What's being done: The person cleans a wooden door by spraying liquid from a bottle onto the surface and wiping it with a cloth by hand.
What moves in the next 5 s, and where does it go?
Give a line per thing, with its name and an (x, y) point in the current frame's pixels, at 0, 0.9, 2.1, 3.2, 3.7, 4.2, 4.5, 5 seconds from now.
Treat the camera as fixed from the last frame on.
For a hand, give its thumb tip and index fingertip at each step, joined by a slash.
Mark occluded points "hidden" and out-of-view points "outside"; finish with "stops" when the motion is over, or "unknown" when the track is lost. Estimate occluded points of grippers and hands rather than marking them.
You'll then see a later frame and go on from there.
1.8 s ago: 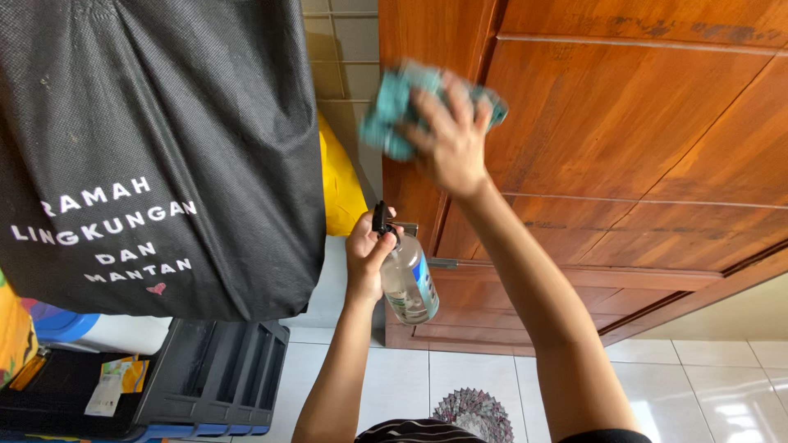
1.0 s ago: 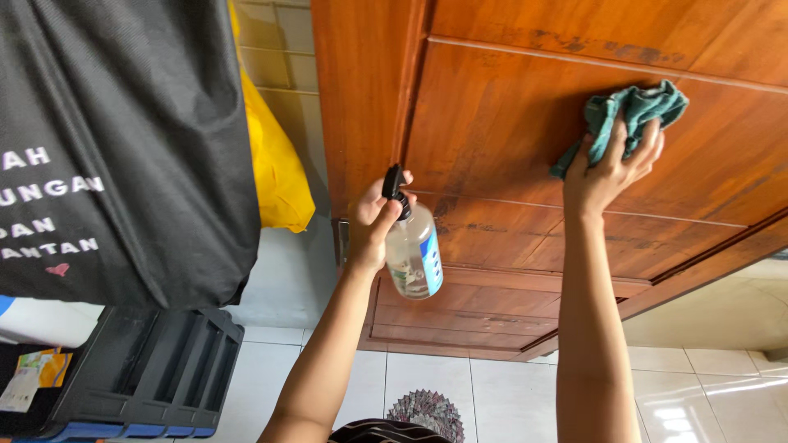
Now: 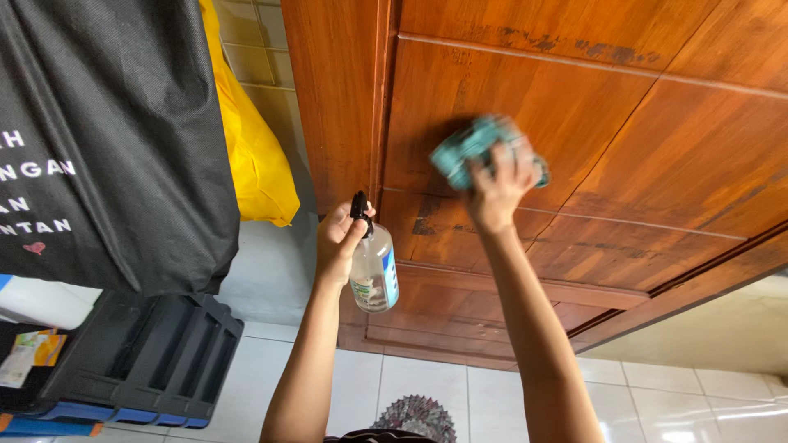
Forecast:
clear spray bottle with black nozzle: (372, 263) (367, 226) (364, 234) (343, 244) (341, 243) (346, 243) (342, 238) (328, 242)
teal cleaning cloth: (483, 153) (454, 195) (461, 136) (421, 168) (399, 186) (443, 81) (410, 204) (434, 91)
left hand: (366, 222)/(364, 207) (352, 179)/(346, 162) (353, 182)/(348, 168) (340, 197)/(349, 185) (342, 196)/(350, 184) (354, 197)/(359, 185) (338, 191)/(347, 179) (326, 195)/(337, 180)
right hand: (470, 166)/(467, 159) (455, 222)/(439, 201) (454, 162)/(445, 140) (408, 191)/(400, 176) (385, 202)/(378, 189) (425, 126)/(424, 80) (402, 225)/(396, 202) (413, 126)/(412, 91)

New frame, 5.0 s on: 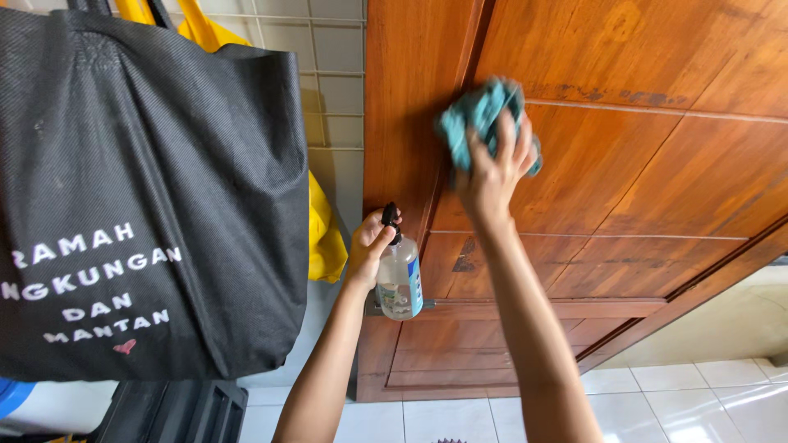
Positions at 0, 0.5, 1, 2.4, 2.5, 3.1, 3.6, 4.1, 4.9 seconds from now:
clear spray bottle with black nozzle: (398, 273) (392, 283) (390, 293) (380, 299) (376, 299) (383, 303) (379, 300) (393, 298) (405, 277)
teal cleaning cloth: (488, 126) (472, 173) (448, 102) (407, 68) (392, 112) (418, 75) (399, 226) (419, 157) (496, 177)
left hand: (392, 229)/(394, 215) (392, 240)/(395, 223) (389, 250)/(393, 231) (371, 259)/(369, 242) (365, 260)/(363, 243) (370, 263)/(371, 245) (364, 262)/(364, 247) (378, 258)/(379, 239) (388, 237)/(390, 219)
right hand: (468, 157)/(469, 127) (456, 190)/(457, 176) (431, 136)/(427, 111) (406, 107)/(386, 76) (388, 151)/(373, 124) (416, 119)/(394, 95) (403, 240)/(387, 236) (412, 179)/(402, 167) (487, 185)/(502, 178)

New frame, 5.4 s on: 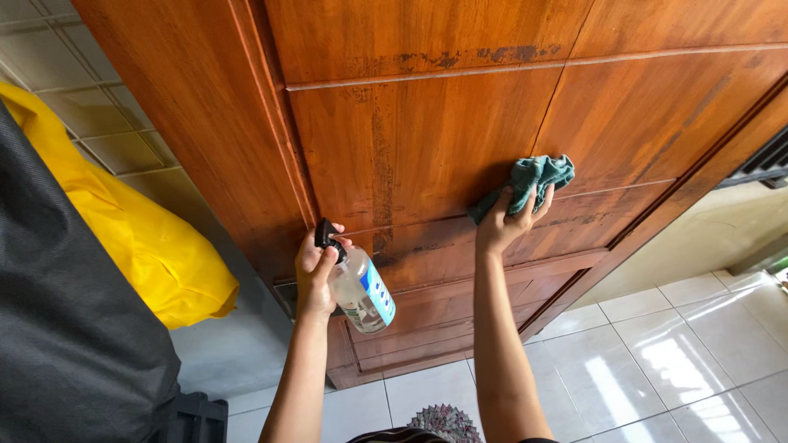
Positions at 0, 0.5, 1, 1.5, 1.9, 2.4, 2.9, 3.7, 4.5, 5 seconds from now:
clear spray bottle with black nozzle: (358, 285) (390, 277) (413, 275) (414, 266) (416, 265) (422, 269) (423, 267) (421, 243) (414, 243) (411, 244)
teal cleaning cloth: (529, 183) (435, 206) (475, 181) (583, 160) (436, 186) (536, 138) (608, 118) (581, 115) (602, 96) (580, 109)
left hand: (334, 248)/(336, 228) (361, 241)/(357, 224) (390, 241)/(379, 220) (396, 227)/(388, 209) (398, 229)/(394, 215) (409, 227)/(403, 212) (406, 226)/(403, 207) (421, 206)/(414, 183) (406, 209)/(399, 186) (404, 211)/(396, 188)
right hand: (510, 189)/(529, 177) (428, 218)/(435, 213) (469, 191)/(489, 184) (551, 168)/(574, 157) (431, 213)/(432, 192) (505, 157)/(530, 141) (566, 137)/(592, 117) (552, 132)/(583, 112) (566, 114)/(598, 97) (558, 127)/(571, 114)

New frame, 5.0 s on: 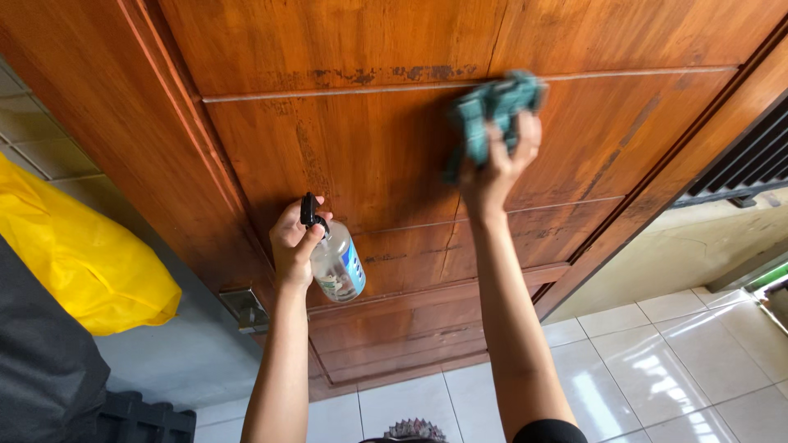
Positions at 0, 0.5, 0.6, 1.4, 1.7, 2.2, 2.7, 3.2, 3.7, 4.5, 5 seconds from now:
clear spray bottle with black nozzle: (334, 257) (366, 263) (373, 266) (431, 278) (404, 309) (384, 298) (363, 296) (366, 293) (352, 292) stops
teal cleaning cloth: (495, 116) (395, 197) (422, 191) (542, 178) (549, 175) (392, 226) (536, 136) (390, 216) (382, 201) (373, 151) (580, 128)
left hand: (321, 224)/(319, 200) (347, 229)/(341, 211) (351, 233)/(346, 214) (440, 259)/(436, 238) (416, 281)/(408, 260) (366, 269)/(349, 247) (344, 265)/(330, 249) (347, 261)/(336, 243) (329, 258)/(317, 233) (336, 259)/(329, 239) (338, 257)/(333, 231)
right hand: (477, 134)/(485, 121) (399, 221)/(385, 207) (413, 204)/(416, 206) (524, 188)/(542, 173) (528, 187)/(547, 169) (397, 245)/(378, 239) (513, 153)/(535, 134) (396, 229)/(384, 226) (389, 216)/(387, 206) (381, 184)/(370, 164) (545, 139)/(572, 119)

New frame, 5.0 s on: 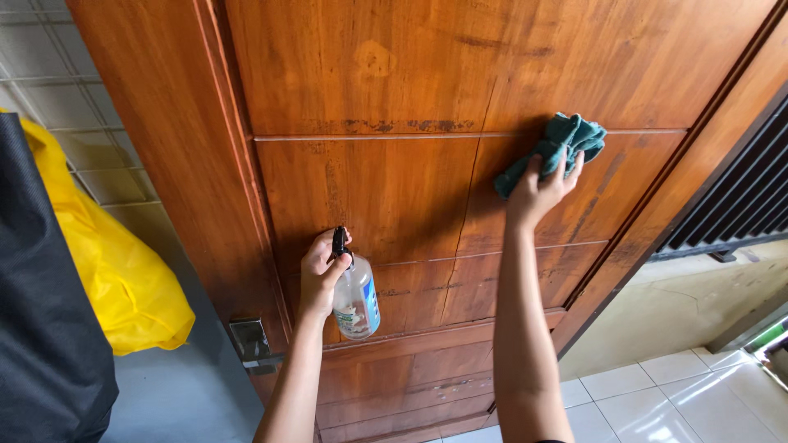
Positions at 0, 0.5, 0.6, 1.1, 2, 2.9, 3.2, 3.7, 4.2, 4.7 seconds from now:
clear spray bottle with black nozzle: (353, 293) (350, 284) (350, 287) (365, 291) (369, 296) (384, 290) (383, 292) (413, 297) (432, 303) (462, 296)
teal cleaning cloth: (558, 148) (416, 165) (476, 155) (429, 183) (405, 235) (444, 229) (519, 225) (456, 229) (467, 224) (574, 222)
left hand: (348, 256)/(344, 236) (339, 253)/(335, 234) (339, 252)/(335, 232) (365, 262)/(360, 245) (364, 264)/(364, 246) (370, 257)/(367, 240) (369, 257)/(363, 240) (401, 270)/(391, 253) (423, 272)/(412, 258) (457, 264)/(443, 247)
right hand: (529, 158)/(551, 140) (420, 184)/(415, 171) (473, 173)/(472, 155) (423, 209)/(425, 186) (412, 248)/(409, 235) (437, 241)/(441, 229) (497, 230)/(522, 218) (457, 240)/(461, 233) (462, 240)/(466, 227) (555, 230)/(571, 218)

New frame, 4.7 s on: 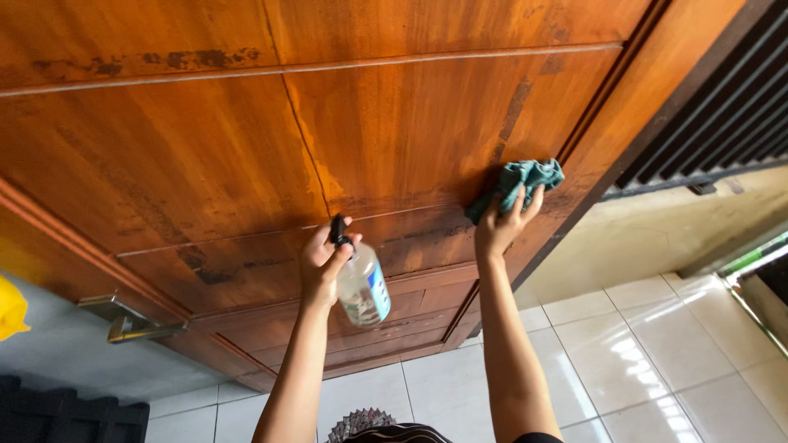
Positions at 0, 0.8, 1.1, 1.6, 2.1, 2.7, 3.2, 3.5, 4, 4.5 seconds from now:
clear spray bottle with black nozzle: (359, 281) (369, 304) (345, 298) (336, 276) (326, 273) (329, 270) (326, 256) (328, 254) (323, 253) (312, 258)
teal cleaning cloth: (521, 185) (521, 180) (447, 175) (512, 159) (358, 207) (377, 171) (525, 106) (349, 165) (497, 90) (474, 67)
left hand: (349, 246)/(347, 222) (388, 277)/(386, 257) (339, 266)/(334, 241) (317, 241)/(302, 208) (305, 235)/(296, 215) (309, 232)/(299, 214) (303, 218)/(294, 195) (300, 215)/(296, 189) (310, 208)/(301, 184) (306, 214)/(302, 190)
right hand: (498, 194)/(516, 179) (499, 191)/(522, 174) (428, 186)/(438, 172) (477, 172)/(491, 158) (364, 223)/(353, 220) (385, 184)/(379, 171) (488, 127)/(516, 103) (359, 194)/(338, 176) (458, 113)/(476, 86) (459, 98)/(463, 73)

